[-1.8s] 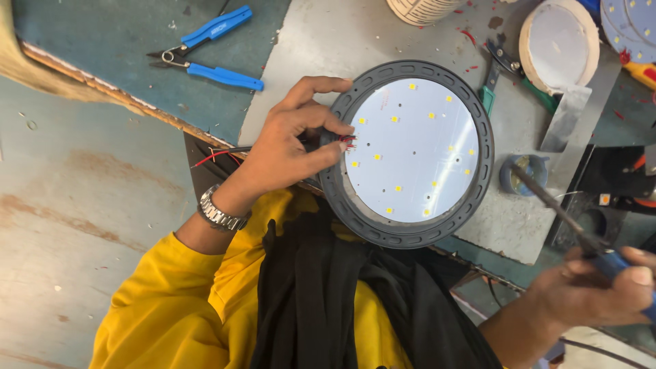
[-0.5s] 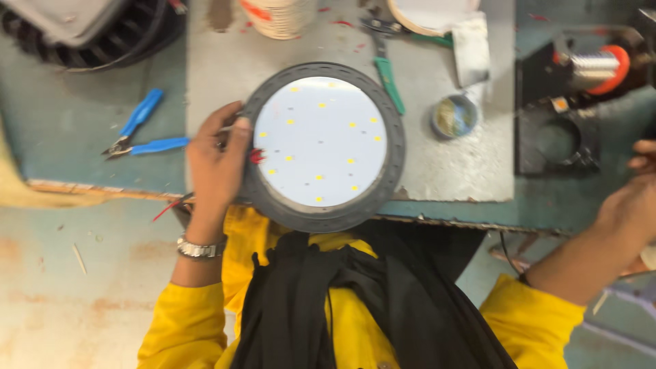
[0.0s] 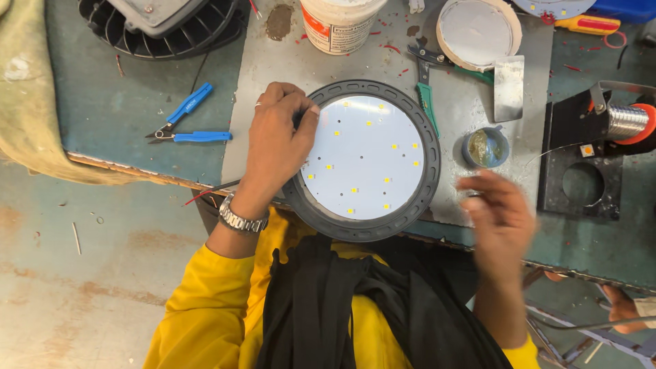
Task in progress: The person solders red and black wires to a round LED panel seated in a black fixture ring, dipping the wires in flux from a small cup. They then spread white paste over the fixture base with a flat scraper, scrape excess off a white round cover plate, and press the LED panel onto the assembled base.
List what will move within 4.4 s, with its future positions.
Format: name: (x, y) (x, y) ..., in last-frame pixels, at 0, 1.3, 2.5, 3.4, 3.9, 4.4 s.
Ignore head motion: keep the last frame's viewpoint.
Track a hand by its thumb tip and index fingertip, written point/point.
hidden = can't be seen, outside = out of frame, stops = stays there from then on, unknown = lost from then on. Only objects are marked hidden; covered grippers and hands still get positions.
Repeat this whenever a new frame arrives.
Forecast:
round LED panel: (362, 157) (325, 170) (277, 179) (242, 167) (242, 167) (247, 172)
blue-handled wire cutters: (184, 121) (184, 121) (184, 121) (172, 21) (315, 112) (294, 132)
left hand: (315, 113)/(313, 111) (269, 74)/(309, 80) (225, 163)/(220, 175) (208, 192)/(198, 131) (224, 201)/(202, 120) (247, 217)/(216, 125)
right hand: (465, 197)/(480, 170) (416, 232)/(371, 124) (215, 129)/(183, 98) (195, 56)/(173, 5) (324, 127)/(315, 96) (317, 138)/(282, 114)

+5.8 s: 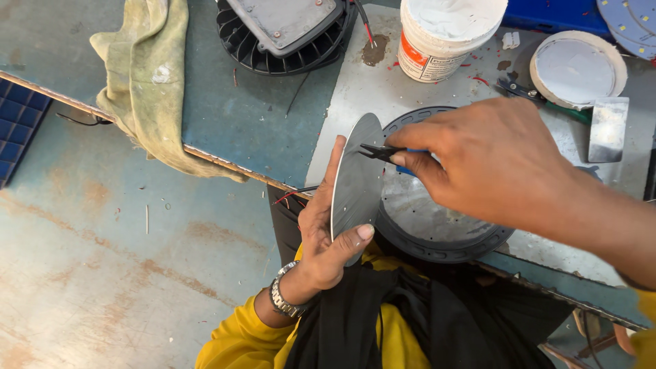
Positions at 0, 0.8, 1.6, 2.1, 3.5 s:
round LED panel: (358, 188) (359, 187) (346, 172) (348, 174) (289, 177)
blue-handled wire cutters: (395, 158) (394, 154) (375, 64) hidden (267, 119)
left hand: (367, 230)/(356, 159) (367, 228)/(367, 171) (340, 192)/(339, 152) (324, 185)/(338, 165) (336, 215)/(346, 213)
right hand: (400, 161)/(398, 145) (405, 159)/(405, 145) (367, 75)/(359, 56) (285, 100)/(267, 93) (632, 155)/outside

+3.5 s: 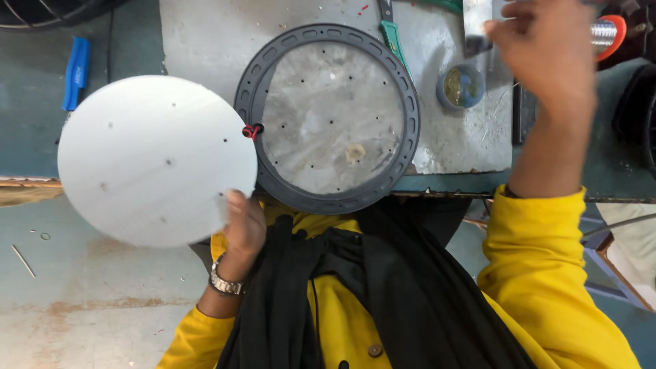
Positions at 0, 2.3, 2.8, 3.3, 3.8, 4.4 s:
round LED panel: (158, 161) (186, 51) (189, 54) (193, 73) (190, 38) (189, 39)
flat metal scraper: (477, 26) hidden hidden outside (338, 97) (371, 113)
left hand: (238, 185)/(250, 178) (254, 98)/(256, 78) (255, 95)/(253, 78) (265, 108)/(252, 86) (261, 83)/(244, 62) (256, 88)/(232, 58)

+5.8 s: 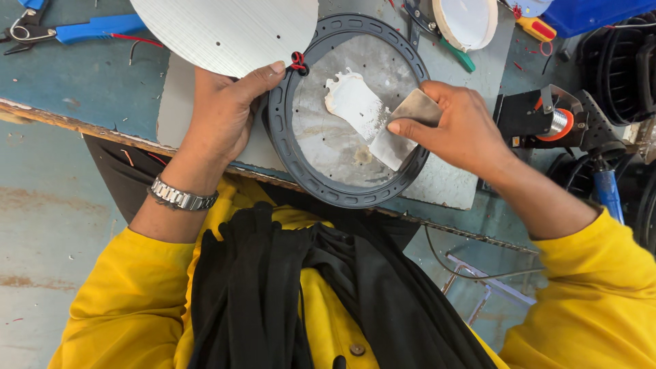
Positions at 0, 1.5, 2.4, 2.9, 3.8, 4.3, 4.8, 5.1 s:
round LED panel: (228, 14) outside outside outside (230, 5) outside outside outside
flat metal scraper: (404, 129) (360, 123) (351, 62) (336, 105) (382, 155) (347, 98) (383, 157) (388, 115)
left hand: (277, 73)/(261, 36) (279, 52)/(284, 24) (281, 52)/(282, 23) (281, 51)/(283, 24) (270, 56)/(269, 26) (273, 53)/(267, 19) (281, 64)/(269, 33) (282, 65)/(274, 33)
right hand: (397, 130)/(413, 117) (366, 130)/(343, 115) (358, 63)/(354, 42) (341, 117)/(323, 96) (431, 169)/(395, 168) (386, 103)/(347, 99) (441, 180)/(394, 172) (436, 119)/(388, 129)

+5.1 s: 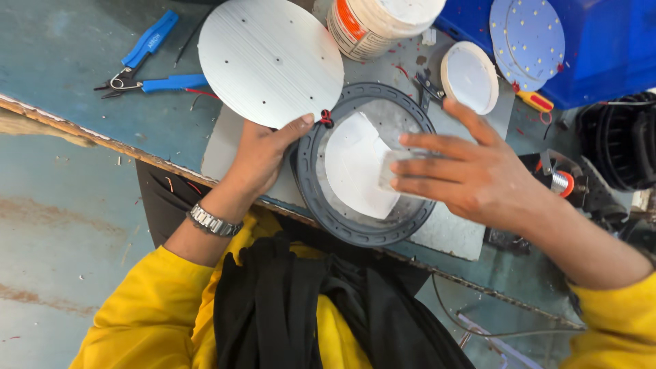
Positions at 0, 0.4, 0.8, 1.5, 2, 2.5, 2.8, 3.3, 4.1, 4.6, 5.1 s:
round LED panel: (271, 64) (275, 59) (274, 61) (266, 63) (261, 66) (254, 72) (251, 76) (259, 67) (255, 72) (250, 82) (252, 86)
flat metal scraper: (398, 170) (369, 132) (388, 122) (410, 138) (413, 169) (408, 206) (398, 218) (400, 136) (413, 182) (393, 221) (397, 197)
left hand: (308, 121)/(304, 95) (315, 119)/(310, 93) (315, 121)/(309, 96) (306, 124)/(300, 98) (304, 125)/(293, 96) (300, 127)/(291, 98) (300, 127)/(291, 99) (304, 125)/(297, 95) (303, 126)/(295, 97) (302, 129)/(295, 100) (303, 129)/(298, 102)
right hand: (441, 177)/(397, 183) (390, 137)/(365, 145) (418, 114)/(384, 132) (447, 144)/(409, 143) (439, 178)/(413, 167) (415, 217)/(401, 193) (399, 228)/(393, 208) (421, 145)/(401, 136) (422, 195)/(411, 176) (390, 227)/(390, 205) (389, 196)/(382, 176)

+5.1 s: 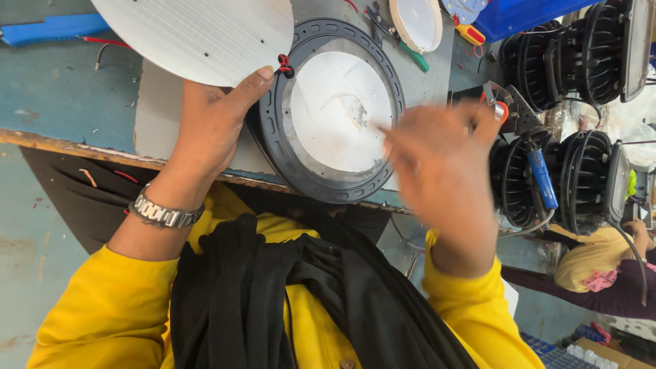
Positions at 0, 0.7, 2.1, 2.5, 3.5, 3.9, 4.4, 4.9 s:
round LED panel: (195, 25) (194, 2) (219, 6) (228, 15) (225, 58) (203, 31) outside (201, 26)
flat metal scraper: (385, 137) (386, 175) (332, 80) (325, 124) (366, 163) (388, 152) (356, 86) (380, 160)
left hand: (268, 77)/(254, 45) (270, 75)/(259, 42) (283, 64)/(282, 42) (284, 61)/(283, 39) (270, 73)/(262, 49) (261, 74)/(243, 37) (261, 73)/(237, 33) (260, 75)/(243, 42)
right hand: (377, 138)/(369, 118) (396, 183)/(378, 167) (340, 93)/(328, 78) (345, 138)/(317, 114) (397, 174)/(369, 172) (419, 150)/(392, 157) (388, 97)/(360, 88) (418, 167)/(380, 167)

